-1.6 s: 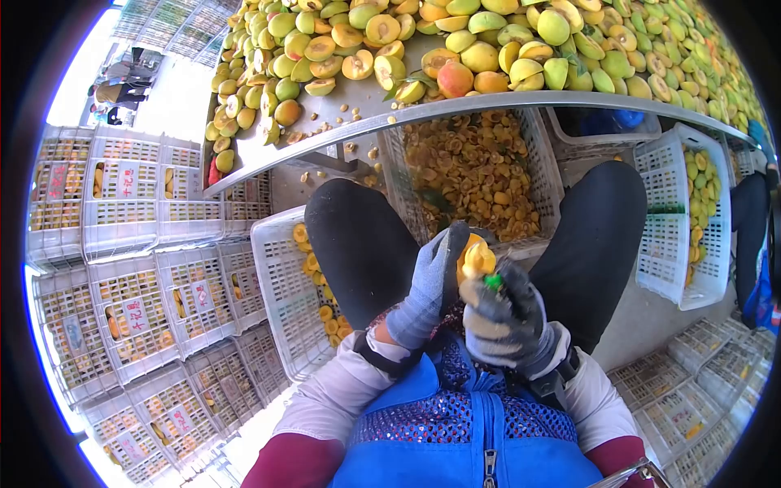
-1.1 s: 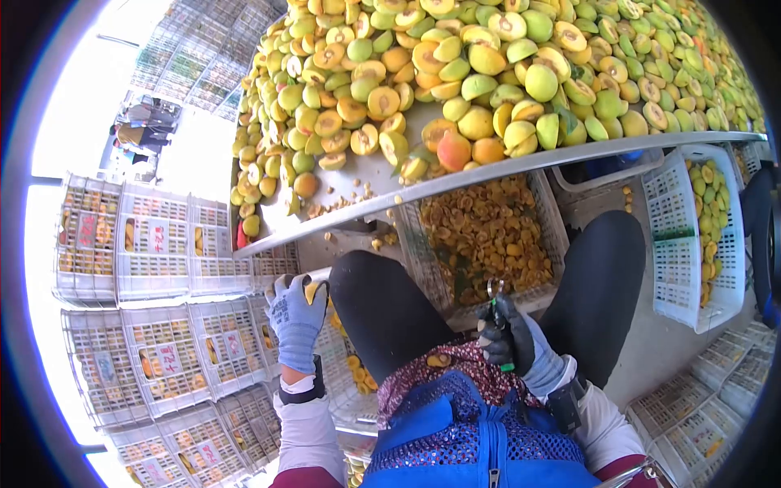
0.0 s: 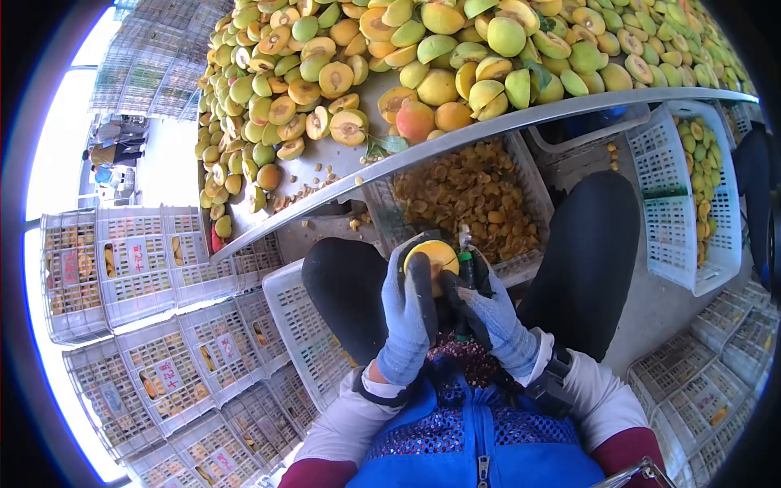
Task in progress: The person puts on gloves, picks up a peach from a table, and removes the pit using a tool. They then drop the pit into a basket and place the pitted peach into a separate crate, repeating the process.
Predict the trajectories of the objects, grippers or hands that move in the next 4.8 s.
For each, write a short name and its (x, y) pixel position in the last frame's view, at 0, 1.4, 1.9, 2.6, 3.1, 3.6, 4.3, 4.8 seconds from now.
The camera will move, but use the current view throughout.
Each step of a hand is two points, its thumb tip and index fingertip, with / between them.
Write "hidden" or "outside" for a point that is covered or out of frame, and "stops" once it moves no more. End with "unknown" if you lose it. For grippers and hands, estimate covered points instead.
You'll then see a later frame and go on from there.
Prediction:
green-handled pitting tool: (465, 262) (453, 333) (458, 332) (497, 331) (470, 287) (484, 260) (455, 287) (446, 320)
yellow-green peach half: (431, 264) (446, 310) (453, 302) (441, 292) hidden hidden hidden hidden
yellow-green peach half: (349, 127) (349, 127) (349, 127) (349, 127) (349, 127) (379, 142) (428, 278) (422, 303)
peach pit with yellow flesh: hidden hidden hidden (475, 308) (453, 263) (462, 235) hidden hidden
left hand: (421, 260)/(426, 240) (435, 301)/(444, 284) (443, 291)/(455, 278) (427, 274)/(440, 269) (294, 247)/(280, 236) (386, 150)/(372, 122) (431, 276)/(427, 259) (398, 293)/(416, 280)
right hand: (453, 282)/(450, 257) (449, 350)/(442, 331) (469, 312)/(469, 358) (510, 309)/(502, 358) (474, 289)/(457, 291) (486, 265)/(474, 264) (446, 302)/(450, 278) (442, 341)/(454, 318)

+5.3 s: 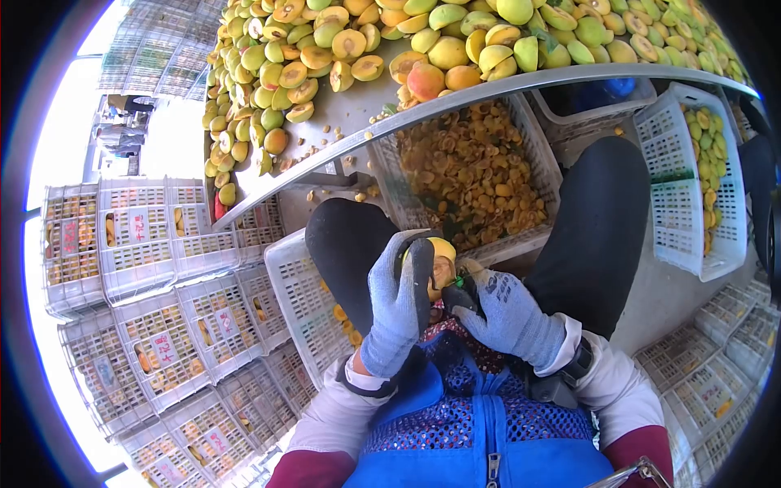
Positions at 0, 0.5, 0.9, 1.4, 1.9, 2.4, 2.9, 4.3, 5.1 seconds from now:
green-handled pitting tool: (459, 282) (456, 274) (456, 281) (463, 289) (497, 281) (470, 265) (479, 227) (459, 291) (463, 296)
yellow-green peach half: (439, 264) (436, 252) (446, 257) (454, 262) (449, 251) hidden hidden hidden hidden
yellow peach half: (300, 112) (300, 112) (300, 112) (300, 112) (300, 112) (300, 112) (316, 111) (440, 266) (457, 265)
brownish peach pit: hidden hidden hidden hidden (488, 256) (460, 243) hidden hidden hidden
left hand: (422, 246)/(430, 238) (429, 242)/(432, 227) (440, 240)/(446, 230) (450, 247)/(459, 236) (468, 241)/(460, 225) (288, 208)/(280, 205) (325, 106)/(318, 102) (420, 266)/(428, 232) (448, 240)/(467, 230)
right hand: (450, 307)/(462, 276) (458, 289)/(450, 281) (461, 292)/(453, 291) (469, 296)/(454, 291) (510, 262)/(508, 310) (481, 251)/(468, 296) (488, 212)/(466, 250) (452, 316)/(449, 282) (476, 276)/(475, 323)

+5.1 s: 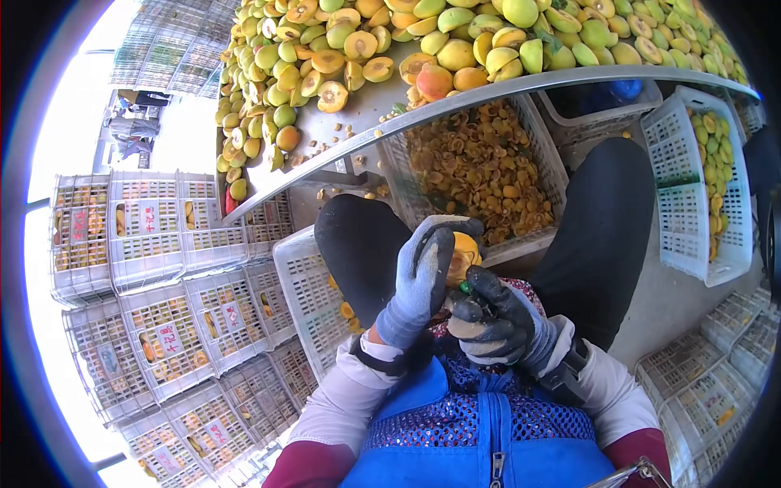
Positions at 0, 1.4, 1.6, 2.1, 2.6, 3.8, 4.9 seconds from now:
green-handled pitting tool: (465, 287) (481, 205) (465, 224) (464, 262) (465, 279) (471, 283) (488, 295)
yellow peach half: (332, 96) (398, 146) (443, 206) (444, 245) (451, 257) (463, 255) (479, 257)
left hand: (452, 231)/(470, 223) (402, 144)/(388, 132) (417, 185)/(427, 189) (420, 225)/(436, 215) (430, 248)/(436, 229) (453, 244)/(458, 234) (471, 238)/(483, 232)
right hand: (478, 268)/(476, 314) (490, 218)/(471, 216) (464, 248)/(468, 207) (457, 285)/(470, 252) (462, 293)/(461, 288) (476, 284)/(464, 293) (484, 274)/(482, 317)

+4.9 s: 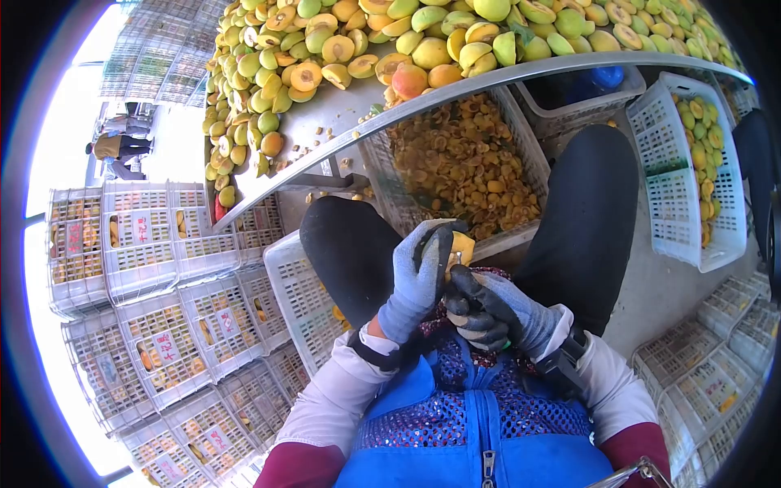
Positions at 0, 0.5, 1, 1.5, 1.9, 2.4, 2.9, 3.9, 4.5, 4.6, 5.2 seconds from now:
green-handled pitting tool: (465, 288) (464, 296) (461, 298) (483, 254) (488, 234) (479, 219) (434, 232) (454, 249) (452, 259) (450, 258) (449, 278)
yellow peach half: (454, 250) (453, 253) (457, 262) (343, 268) hidden hidden hidden hidden hidden hidden hidden
orange peach half: (272, 143) (272, 143) (272, 143) (272, 143) (272, 143) (289, 126) (414, 208) (435, 234) (437, 240) (434, 240) (437, 248)
left hand: (446, 232)/(459, 226) (455, 241)/(461, 227) (450, 249)/(465, 241) (294, 259)/(327, 238) (267, 195)/(266, 199) (291, 126)/(289, 122) (384, 188)/(415, 181) (426, 210)/(440, 206) (424, 212)/(440, 211) (423, 211)/(438, 207) (437, 224)/(446, 218)
right hand: (460, 267)/(461, 310) (461, 276)/(465, 315) (463, 282)/(464, 323) (491, 233)/(476, 273) (487, 215)/(472, 244) (483, 214)/(465, 217) (427, 255)/(443, 232) (449, 274)/(456, 241) (446, 283)/(446, 247) (444, 284)/(450, 249) (461, 289)/(432, 285)

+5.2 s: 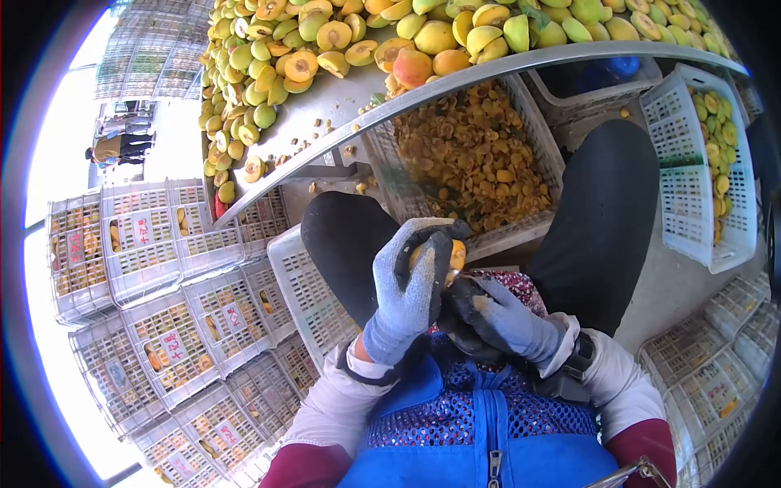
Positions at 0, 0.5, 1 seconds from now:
green-handled pitting tool: (456, 288) (468, 276) (463, 291)
orange peach half: (444, 260) (460, 249) (455, 262)
left hand: (443, 237)/(453, 227) (450, 217)/(481, 227) (424, 224)/(475, 238)
right hand: (469, 300)/(439, 294) (477, 257)/(485, 298) (471, 268)/(471, 315)

